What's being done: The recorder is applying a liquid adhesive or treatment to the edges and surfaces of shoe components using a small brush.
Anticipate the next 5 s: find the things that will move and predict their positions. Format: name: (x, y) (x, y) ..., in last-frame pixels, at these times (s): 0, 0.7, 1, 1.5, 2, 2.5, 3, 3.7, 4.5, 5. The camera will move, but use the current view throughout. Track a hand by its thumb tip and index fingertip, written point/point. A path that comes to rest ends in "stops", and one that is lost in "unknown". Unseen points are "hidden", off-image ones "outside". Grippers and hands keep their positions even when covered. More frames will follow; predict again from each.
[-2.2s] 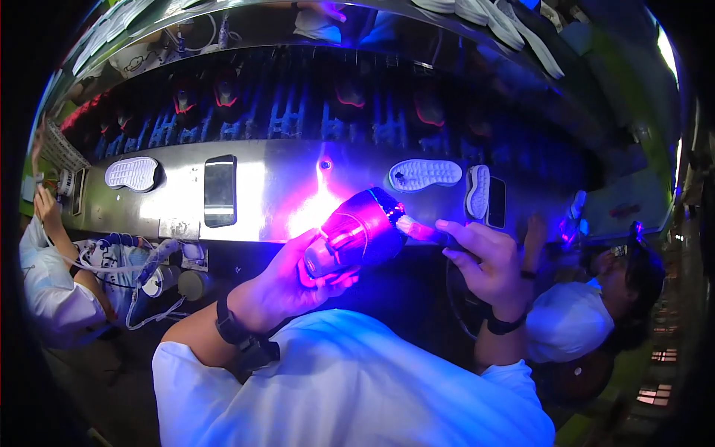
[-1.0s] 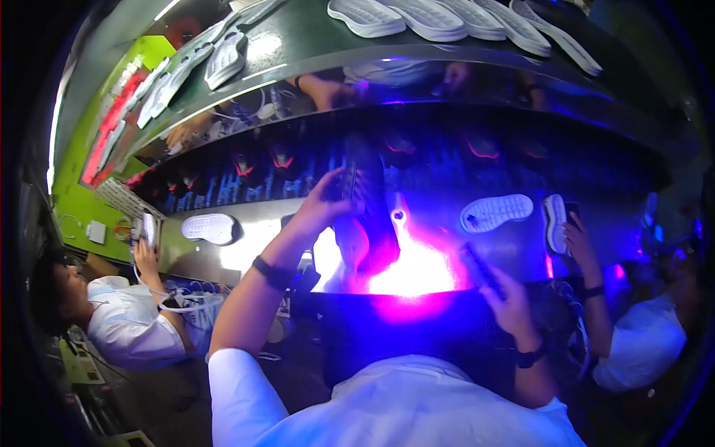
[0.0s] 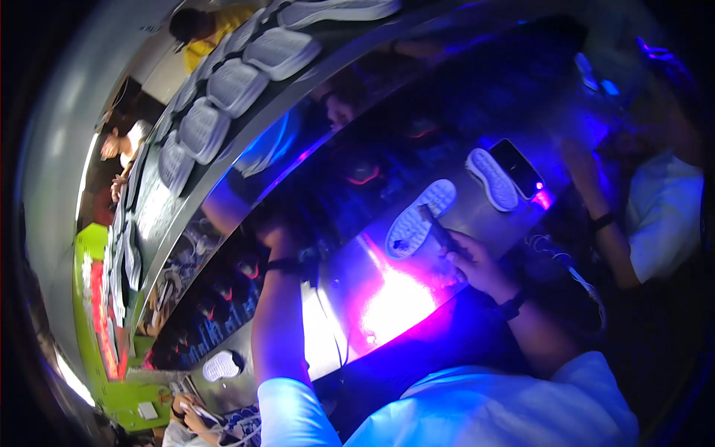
black shoe upper with red trim: (306, 242) (330, 268) (341, 279) (371, 326) (369, 373) (385, 364) (382, 364) (377, 364) (391, 354) (384, 327)
small black glue brush with hose: (440, 231) (444, 224) (454, 224) (494, 268) (453, 295) (417, 302) (432, 324) (440, 334) (475, 342) (478, 316)
left hand: (305, 213)/(307, 216) (346, 152)/(354, 158) (322, 296)/(327, 293) (416, 326)/(408, 287) (420, 378)/(367, 374) (411, 388)/(404, 378) (411, 389)/(404, 377) (407, 385)/(395, 370) (424, 355)/(396, 334) (431, 326)/(386, 297)
right hand: (448, 256)/(441, 232) (450, 252)/(444, 228) (461, 251)/(457, 224) (498, 296)/(493, 277) (463, 306)/(459, 289) (428, 311)/(425, 296) (442, 334)/(437, 318) (455, 347)/(448, 331) (483, 359)/(474, 346) (491, 336)/(489, 314)

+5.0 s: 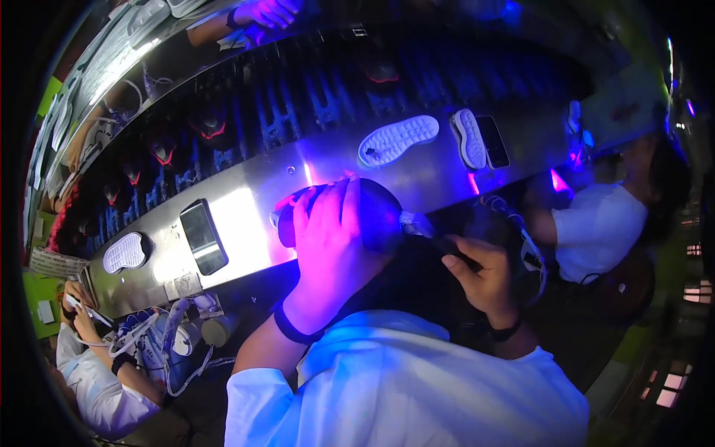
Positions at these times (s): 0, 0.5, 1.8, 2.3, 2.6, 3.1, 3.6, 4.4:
black shoe upper with red trim: (341, 216) (321, 172) (350, 238) (347, 232) (338, 239) (343, 248) stops
small black glue brush with hose: (433, 236) (419, 172) (387, 198) (408, 232) (433, 251) (437, 233) (409, 214) (395, 193)
left hand: (384, 234)/(356, 179) (365, 199)/(333, 128) (361, 254)/(343, 204) (351, 229)/(337, 200) (340, 230)/(324, 204) (316, 222)/(341, 228) (307, 236)/(352, 238) (315, 230)/(345, 216)
right hand: (443, 259)/(444, 236) (425, 192)/(423, 168) (408, 219)/(399, 198) (428, 251)/(421, 234) (452, 263)/(446, 244) (461, 245)/(456, 223) (440, 222)/(431, 197) (395, 205)/(390, 187)

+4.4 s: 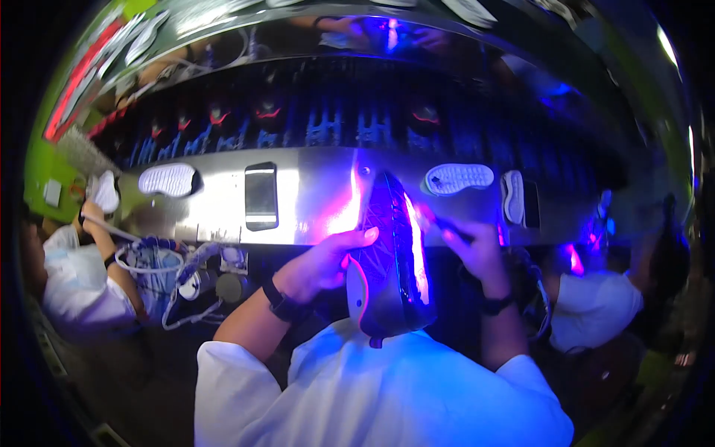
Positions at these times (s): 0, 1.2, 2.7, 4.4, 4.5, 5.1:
black shoe upper with red trim: (388, 257) (427, 200) (327, 121) (344, 108) stops
small black glue brush with hose: (444, 223) (464, 182) (477, 231) (482, 196) (487, 200) (500, 213)
left hand: (372, 232)/(397, 230) (413, 227)/(408, 170) (339, 113)/(318, 106) unknown
right hand: (440, 234)/(440, 217) (472, 205)/(475, 184) (472, 255)/(475, 241) (484, 220)/(487, 202) (489, 225)/(491, 206) (499, 238)/(504, 218)

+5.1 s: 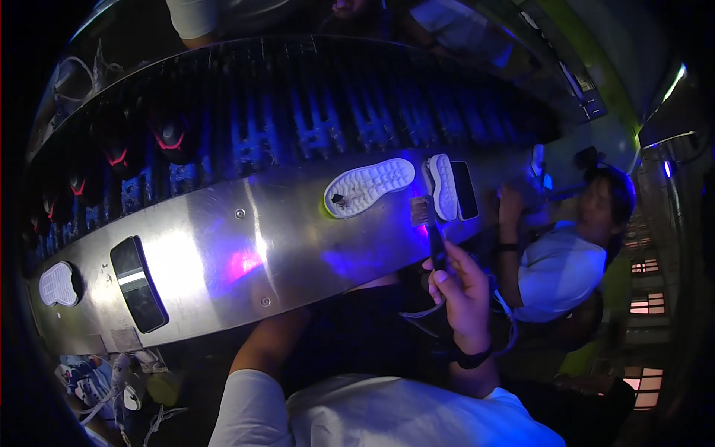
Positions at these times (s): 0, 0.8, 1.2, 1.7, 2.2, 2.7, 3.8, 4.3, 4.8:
small black glue brush with hose: (431, 232) (405, 258) (386, 277) (377, 285) (375, 293) (368, 297) (387, 190) (371, 190) (370, 186)
right hand: (437, 273)/(439, 238) (415, 296)/(419, 263) (387, 302)/(394, 272) (379, 306)/(378, 280) (385, 324)/(379, 293) (378, 328)/(373, 296) (395, 217)/(396, 187) (381, 216)/(382, 188) (379, 213)/(379, 183)

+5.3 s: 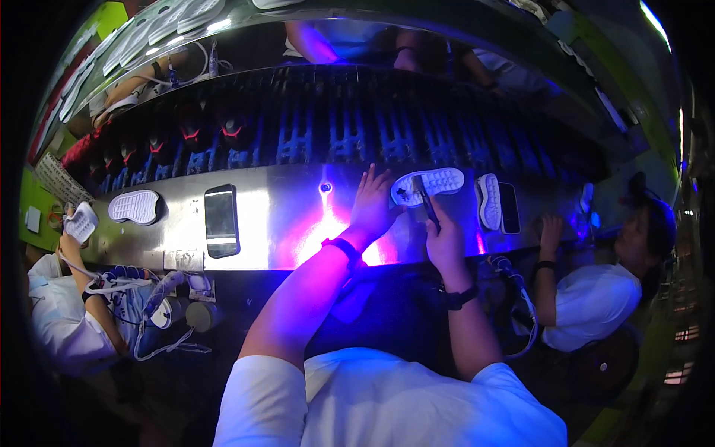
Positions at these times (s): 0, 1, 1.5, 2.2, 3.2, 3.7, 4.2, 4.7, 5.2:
small black glue brush with hose: (426, 201) (430, 250) (425, 262) (430, 264) (472, 252) (486, 243) (482, 250) (461, 265) (462, 272)
left hand: (401, 208)/(393, 178) (400, 261)/(393, 248) (409, 267)/(403, 253) (410, 262)/(408, 257) (380, 230)/(377, 224) (403, 197)/(398, 184) (406, 191)/(402, 183) (440, 264)/(439, 258) (427, 266)/(425, 259)
right hand: (428, 221)/(432, 195) (441, 288)/(433, 255) (433, 301)/(432, 266) (437, 302)/(437, 268) (474, 274)/(476, 247) (485, 277)/(490, 252) (480, 279)/(485, 256) (469, 291)/(456, 273) (465, 302)/(462, 279)

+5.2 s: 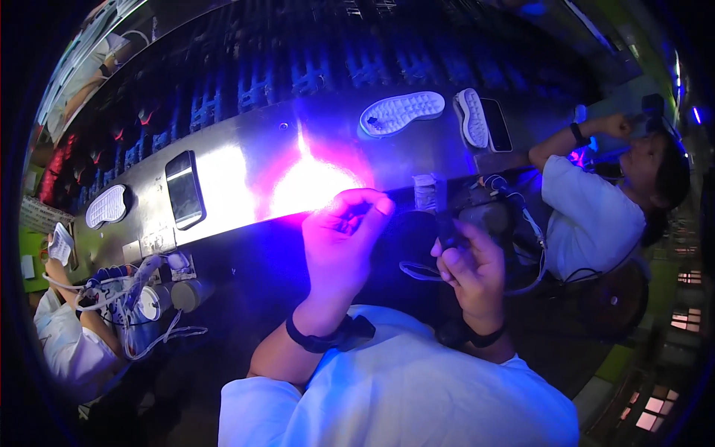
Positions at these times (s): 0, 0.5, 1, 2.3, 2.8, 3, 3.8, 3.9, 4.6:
small black glue brush with hose: (438, 210) (441, 216) (424, 220) (416, 217) (424, 204) (452, 140) (419, 131) (408, 135) (423, 135)
left hand: (384, 207)/(382, 197) (377, 216)/(368, 200) (370, 217)/(374, 201) (350, 204)/(347, 185) (295, 176)/(303, 163) (286, 190)/(311, 175) (228, 226)/(247, 217) (222, 225)/(240, 217) (253, 157)/(260, 154)
right hand: (446, 251)/(440, 219) (443, 253)/(451, 223) (436, 253)/(443, 223) (431, 249)/(432, 220) (440, 227)/(440, 201) (449, 172)/(456, 151) (427, 174)/(430, 157) (417, 194)/(419, 180) (394, 224)/(392, 213)

